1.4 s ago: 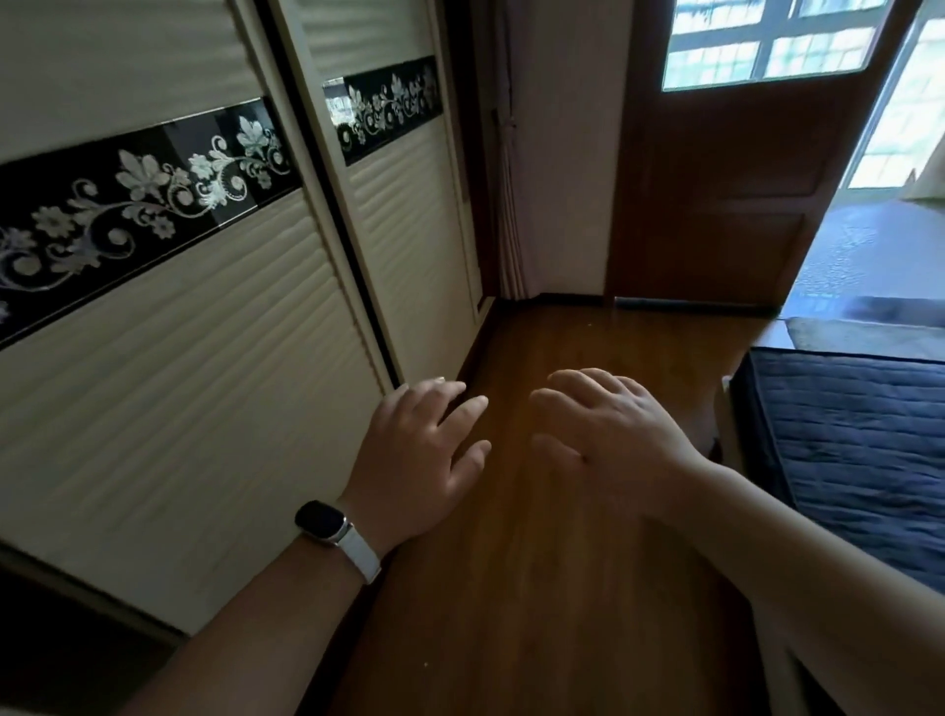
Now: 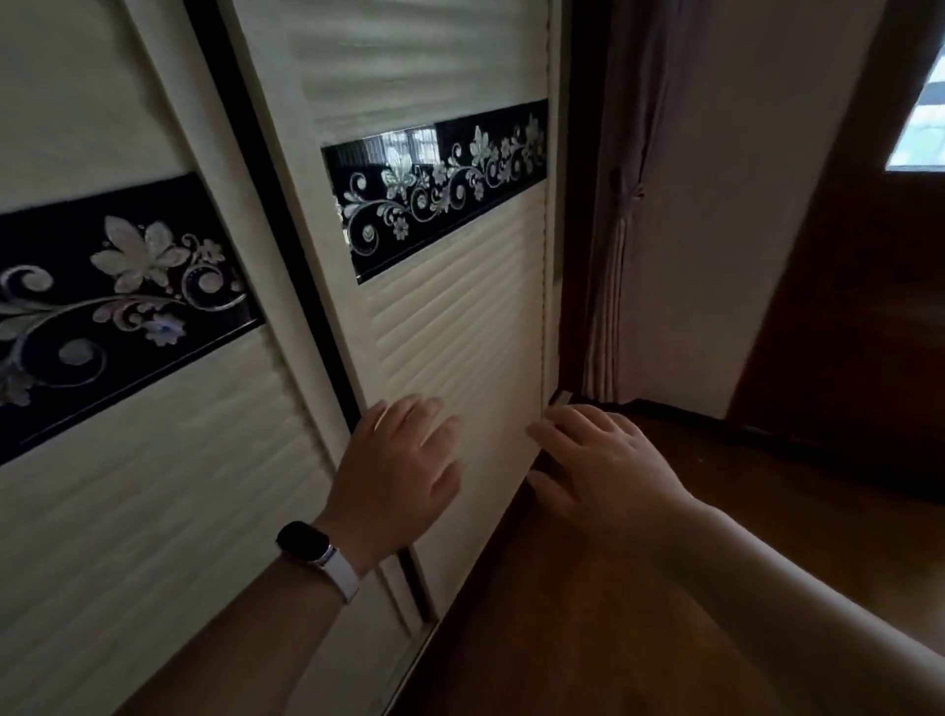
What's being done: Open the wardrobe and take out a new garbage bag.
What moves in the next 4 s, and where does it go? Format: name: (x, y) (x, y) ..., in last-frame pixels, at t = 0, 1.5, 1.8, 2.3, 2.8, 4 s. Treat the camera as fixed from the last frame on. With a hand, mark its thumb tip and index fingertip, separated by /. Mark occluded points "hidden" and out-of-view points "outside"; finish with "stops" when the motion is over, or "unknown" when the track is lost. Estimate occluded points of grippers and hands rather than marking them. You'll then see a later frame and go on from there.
white sliding wardrobe door with black floral band: (443, 251) (426, 153) (422, 165) (456, 159) (489, 150) (520, 148)
left hand: (450, 464)/(447, 424) (329, 192)/(308, 138) (335, 190)/(315, 135) (388, 177)/(374, 125) (441, 160)/(431, 114) (470, 154)/(465, 112)
right hand: (528, 473)/(522, 424) (352, 198)/(349, 151) (347, 202)/(347, 150) (395, 182)/(396, 137) (445, 164)/(445, 127) (482, 158)/(481, 132)

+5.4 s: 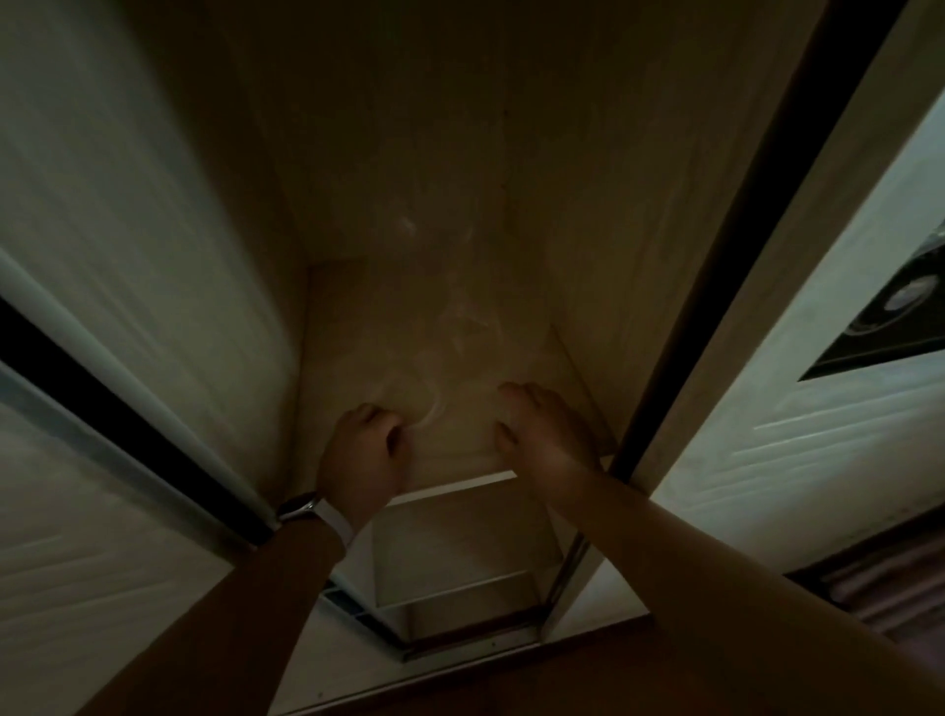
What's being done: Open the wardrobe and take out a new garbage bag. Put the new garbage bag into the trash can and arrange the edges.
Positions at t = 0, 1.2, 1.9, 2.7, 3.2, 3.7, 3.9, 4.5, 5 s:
translucent plastic garbage bag: (440, 332) (490, 478) hidden hidden hidden hidden hidden hidden hidden
left hand: (405, 437)/(395, 444) (530, 610)/(533, 600) unknown
right hand: (495, 419)/(500, 378) (534, 614)/(525, 611) unknown

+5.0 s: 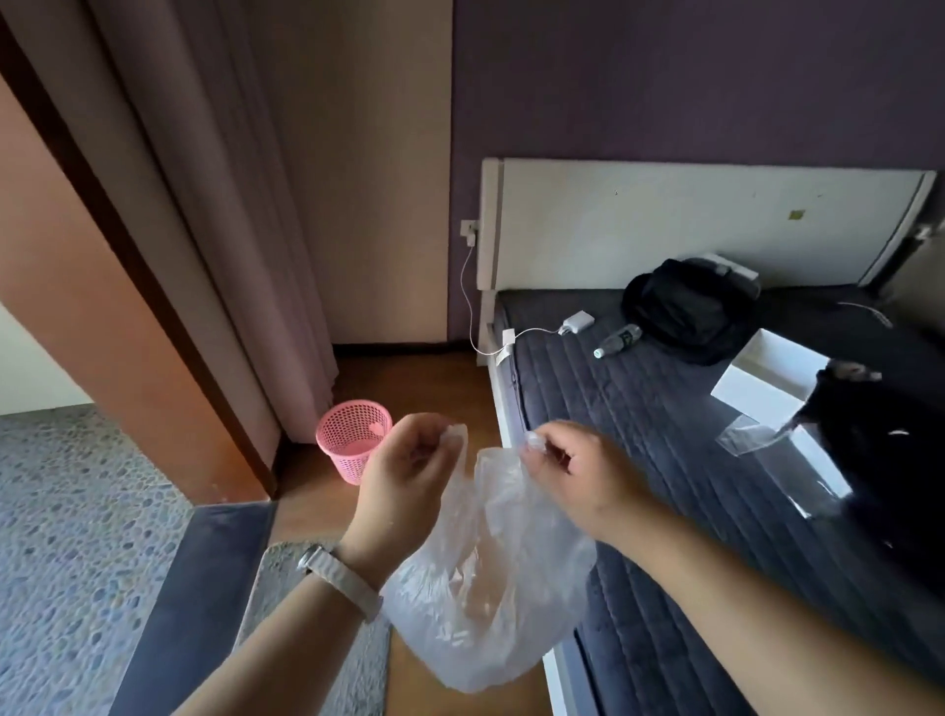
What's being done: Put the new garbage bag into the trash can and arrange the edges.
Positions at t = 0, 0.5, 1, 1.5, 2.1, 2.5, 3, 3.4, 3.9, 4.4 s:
translucent plastic garbage bag: (484, 568) (443, 393) (452, 272) (403, 234) (338, 249) (343, 286) (357, 343) (380, 380) (378, 386) (368, 389)
left hand: (455, 434)/(453, 442) (427, 307)/(428, 300) (424, 220)/(422, 222) (364, 192)/(364, 194) (299, 234)/(295, 228) (306, 287)/(304, 285) (331, 351)/(330, 347) (367, 391)/(368, 389) (370, 392)/(369, 391) (364, 387)/(362, 386)
right hand: (526, 439)/(546, 466) (470, 319)/(488, 337) (457, 223)/(470, 234) (413, 203)/(422, 211) (342, 221)/(349, 229) (331, 268)/(337, 273) (345, 329)/(351, 333) (374, 370)/(377, 375) (369, 385)/(372, 390) (365, 393)/(370, 393)

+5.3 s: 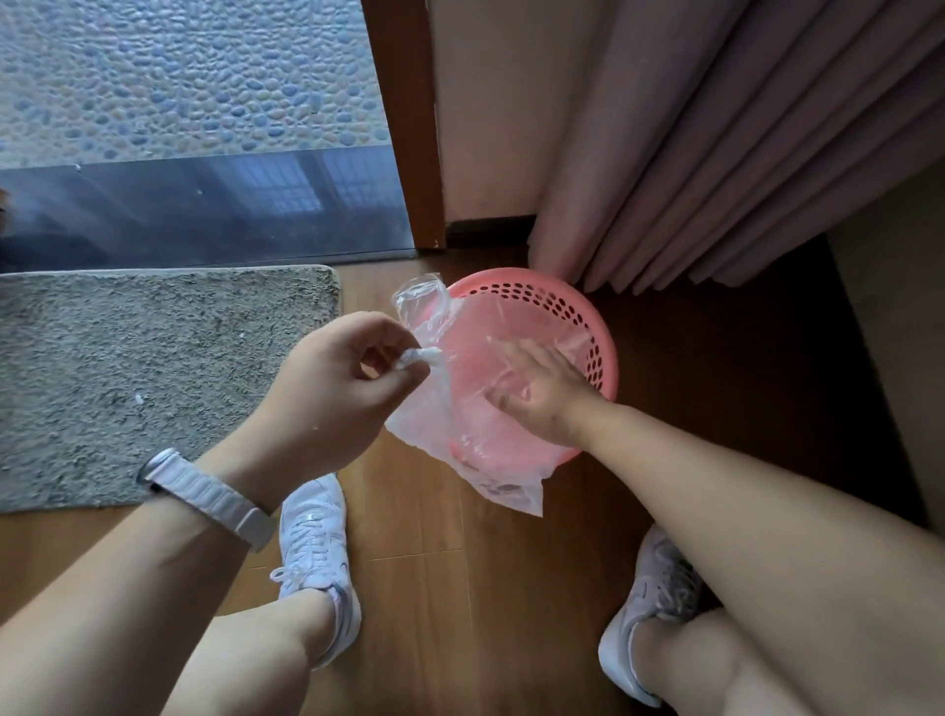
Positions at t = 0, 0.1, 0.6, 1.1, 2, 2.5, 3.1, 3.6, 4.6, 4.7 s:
translucent plastic garbage bag: (475, 406) (469, 398) (483, 408) (532, 414) (553, 385) (513, 382) (527, 407) (517, 381) (496, 436) (503, 462)
pink perforated trash can: (517, 369) (517, 369) (517, 369) (517, 369) (517, 369) (517, 369) (517, 369) (510, 348) (503, 427) (515, 468)
left hand: (424, 362)/(416, 362) (417, 356)/(409, 359) (460, 343)/(455, 347) (533, 334)/(545, 325) (509, 442)/(529, 420) (460, 437)/(459, 439) (443, 481)/(465, 483) (443, 459)/(447, 441) (412, 410)/(396, 422) (415, 414)/(399, 420)
right hand: (487, 388)/(497, 339) (483, 392)/(496, 351) (494, 372)/(495, 348) (529, 357)/(538, 357) (606, 387)/(603, 345) (577, 413)/(552, 407) (614, 441)/(590, 449) (577, 398)/(589, 391) (586, 427)/(589, 394) (593, 442)/(595, 403)

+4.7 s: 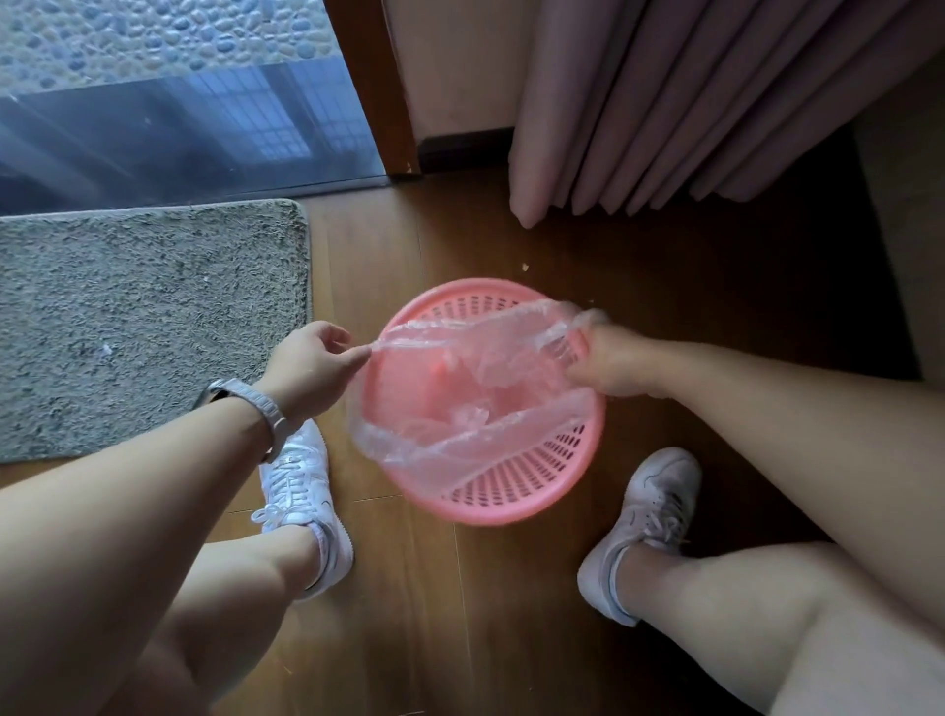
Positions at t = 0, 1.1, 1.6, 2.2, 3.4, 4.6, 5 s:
translucent plastic garbage bag: (470, 396) (523, 473) (523, 469) (510, 470) (485, 397) (464, 305) (455, 301)
pink perforated trash can: (483, 402) (517, 474) (521, 474) (505, 462) (479, 401) (461, 313) (450, 314)
left hand: (371, 347)/(355, 354) (454, 385)/(472, 359) (439, 429)/(406, 407) (438, 370)/(432, 361) (504, 285)/(505, 279) (440, 208)/(437, 200) (423, 207)/(421, 202)
right hand: (568, 371)/(572, 330) (591, 380)/(581, 372) (624, 393)/(618, 403) (576, 384)/(573, 370) (570, 308)/(571, 311) (524, 202)/(525, 211) (538, 207)/(537, 214)

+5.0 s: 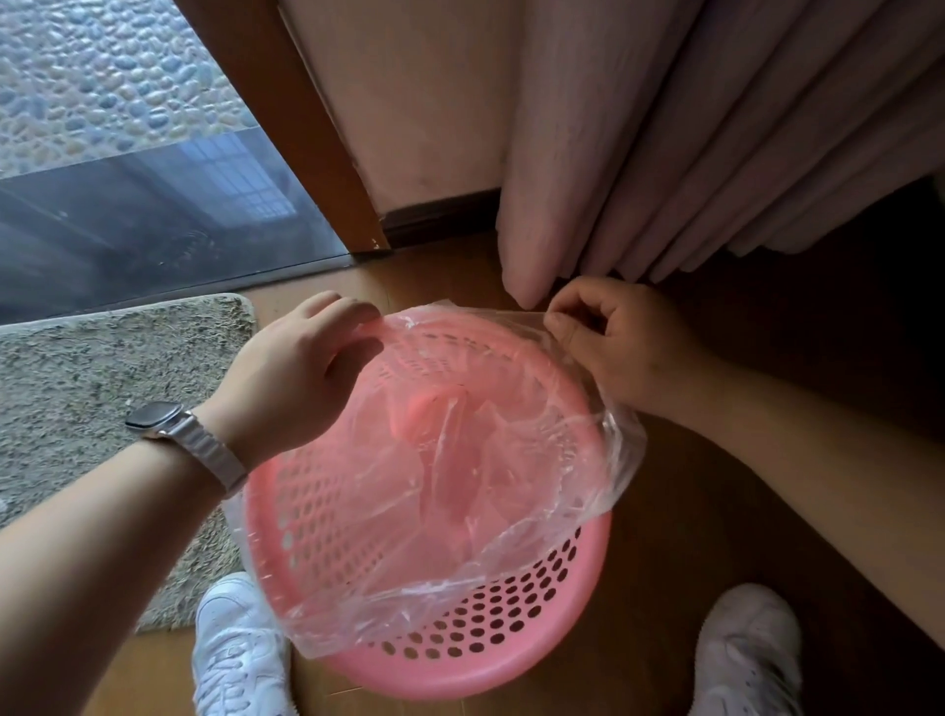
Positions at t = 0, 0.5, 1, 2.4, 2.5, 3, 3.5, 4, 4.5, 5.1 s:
translucent plastic garbage bag: (436, 469) (413, 460) (403, 420) (439, 402) (434, 402) (445, 417) (427, 414) (436, 381) (467, 413) (440, 421)
pink perforated trash can: (428, 502) (413, 482) (422, 413) (431, 389) (428, 387) (432, 402) (414, 402) (424, 368) (426, 369) (405, 395)
left hand: (377, 334)/(376, 322) (341, 325)/(351, 297) (306, 317)/(301, 281) (331, 285)/(323, 256) (339, 290)/(340, 229) (430, 242)/(440, 221) (362, 247)/(369, 230) (335, 245)/(328, 226) (569, 294)/(568, 254) (532, 288)/(519, 246)
right hand: (548, 317)/(546, 326) (544, 368)/(556, 365) (559, 307)/(545, 233) (607, 338)/(588, 289) (623, 361)/(595, 307) (598, 369)/(594, 364) (583, 360)/(563, 358) (582, 344)/(584, 347) (581, 403)/(598, 428) (554, 391)/(546, 416)

